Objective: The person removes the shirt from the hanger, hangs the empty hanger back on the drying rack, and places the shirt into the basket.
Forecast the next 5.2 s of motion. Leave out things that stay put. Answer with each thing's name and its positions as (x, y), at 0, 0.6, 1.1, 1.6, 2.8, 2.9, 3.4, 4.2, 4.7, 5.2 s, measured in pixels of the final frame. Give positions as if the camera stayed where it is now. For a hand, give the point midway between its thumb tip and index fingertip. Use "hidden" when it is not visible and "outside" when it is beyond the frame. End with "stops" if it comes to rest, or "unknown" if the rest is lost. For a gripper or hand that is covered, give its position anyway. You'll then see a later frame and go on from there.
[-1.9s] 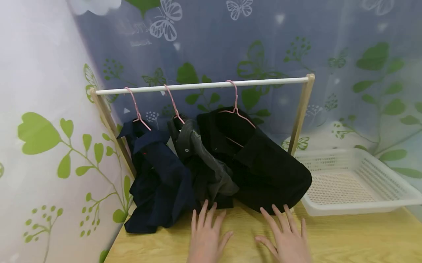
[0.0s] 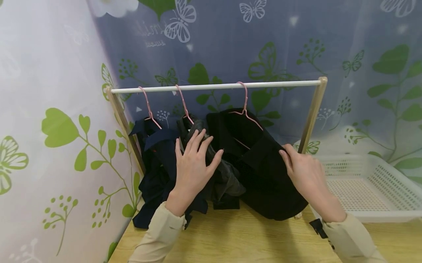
black shirt: (260, 167) (261, 166) (267, 164) (276, 169) (291, 192) (292, 194) (294, 194) (294, 193) (297, 196) (298, 196)
pink wire hanger: (244, 131) (247, 130) (259, 126) (271, 132) (281, 171) (283, 172) (284, 171) (285, 172) (293, 175) (292, 174)
right hand: (278, 151) (284, 146) (299, 144) (315, 153) (328, 185) (330, 186) (333, 186) (334, 187) (345, 189) (346, 182)

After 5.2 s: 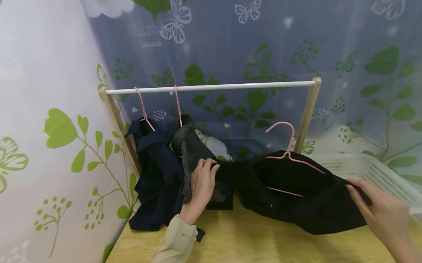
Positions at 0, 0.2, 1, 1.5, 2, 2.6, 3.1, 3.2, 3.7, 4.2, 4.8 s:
black shirt: (293, 197) (295, 196) (291, 204) (283, 205) (283, 206) (286, 204) (285, 202) (285, 202) (281, 206) (276, 206) (286, 209)
pink wire hanger: (288, 174) (290, 172) (284, 180) (275, 180) (275, 182) (275, 181) (273, 180) (272, 180) (266, 185) (258, 188) (254, 181)
left hand: (218, 162) (219, 164) (216, 179) (211, 179) (212, 179) (225, 176) (231, 173) (232, 174) (231, 176) (233, 176) (229, 175)
right hand: (340, 182) (345, 177) (336, 173) (321, 176) (321, 178) (321, 173) (323, 172) (321, 172) (313, 180) (304, 181) (339, 170)

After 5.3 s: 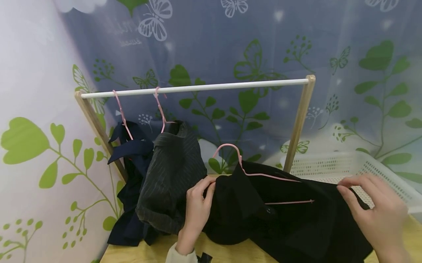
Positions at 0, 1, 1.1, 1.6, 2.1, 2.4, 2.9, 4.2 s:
black shirt: (280, 217) (278, 216) (278, 215) (280, 208) (281, 208) (282, 208) (281, 206) (268, 212)
pink wire hanger: (247, 190) (252, 189) (252, 189) (254, 183) (255, 183) (254, 181) (257, 177) (251, 178)
left hand: (219, 180) (223, 182) (222, 182) (227, 174) (228, 172) (225, 172) (228, 167) (222, 165)
right hand: (330, 181) (339, 169) (340, 168) (339, 168) (351, 168) (356, 168) (336, 171) (341, 174)

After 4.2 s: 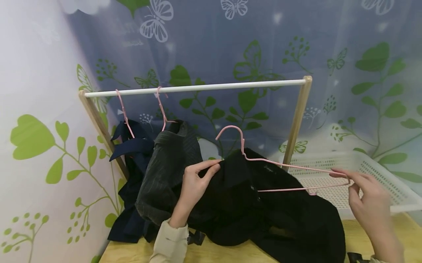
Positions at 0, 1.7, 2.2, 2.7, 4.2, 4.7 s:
black shirt: (265, 208) (250, 211) (250, 213) (250, 215) (255, 220) (257, 219)
pink wire hanger: (249, 176) (313, 185) hidden hidden (269, 135) (265, 133)
left hand: (221, 163) (210, 168) (207, 168) (215, 173) (233, 190) (241, 194)
right hand: (336, 172) (348, 177) unknown

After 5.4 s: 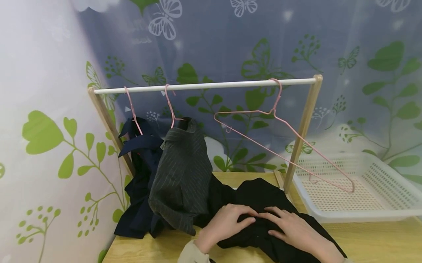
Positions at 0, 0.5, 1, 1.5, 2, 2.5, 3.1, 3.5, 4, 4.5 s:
black shirt: (264, 218) (260, 218) (263, 219) (264, 222) (263, 222) (270, 234) (291, 223) (308, 209) (334, 196) (328, 198)
left hand: (253, 212) (220, 181) (235, 195) (249, 214) (250, 214) (257, 217) (275, 208) (291, 201) (310, 194) (321, 197)
right hand: (260, 219) (277, 233) (278, 224) (270, 215) (265, 218) (269, 227) (297, 214) (314, 200) (344, 186) (341, 182)

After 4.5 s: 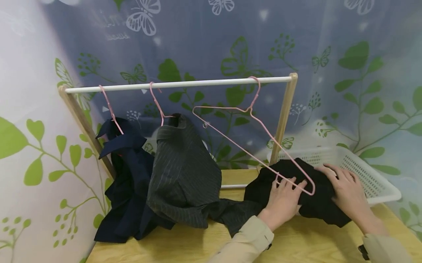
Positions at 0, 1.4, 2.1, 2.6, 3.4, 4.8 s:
black shirt: (305, 190) (306, 182) (308, 181) (307, 182) (313, 180) (314, 188)
left hand: (300, 189) (295, 179) (298, 186) (289, 183) (294, 200) (210, 162)
right hand: (317, 175) (309, 185) (299, 184) (301, 178) (301, 189) (212, 171)

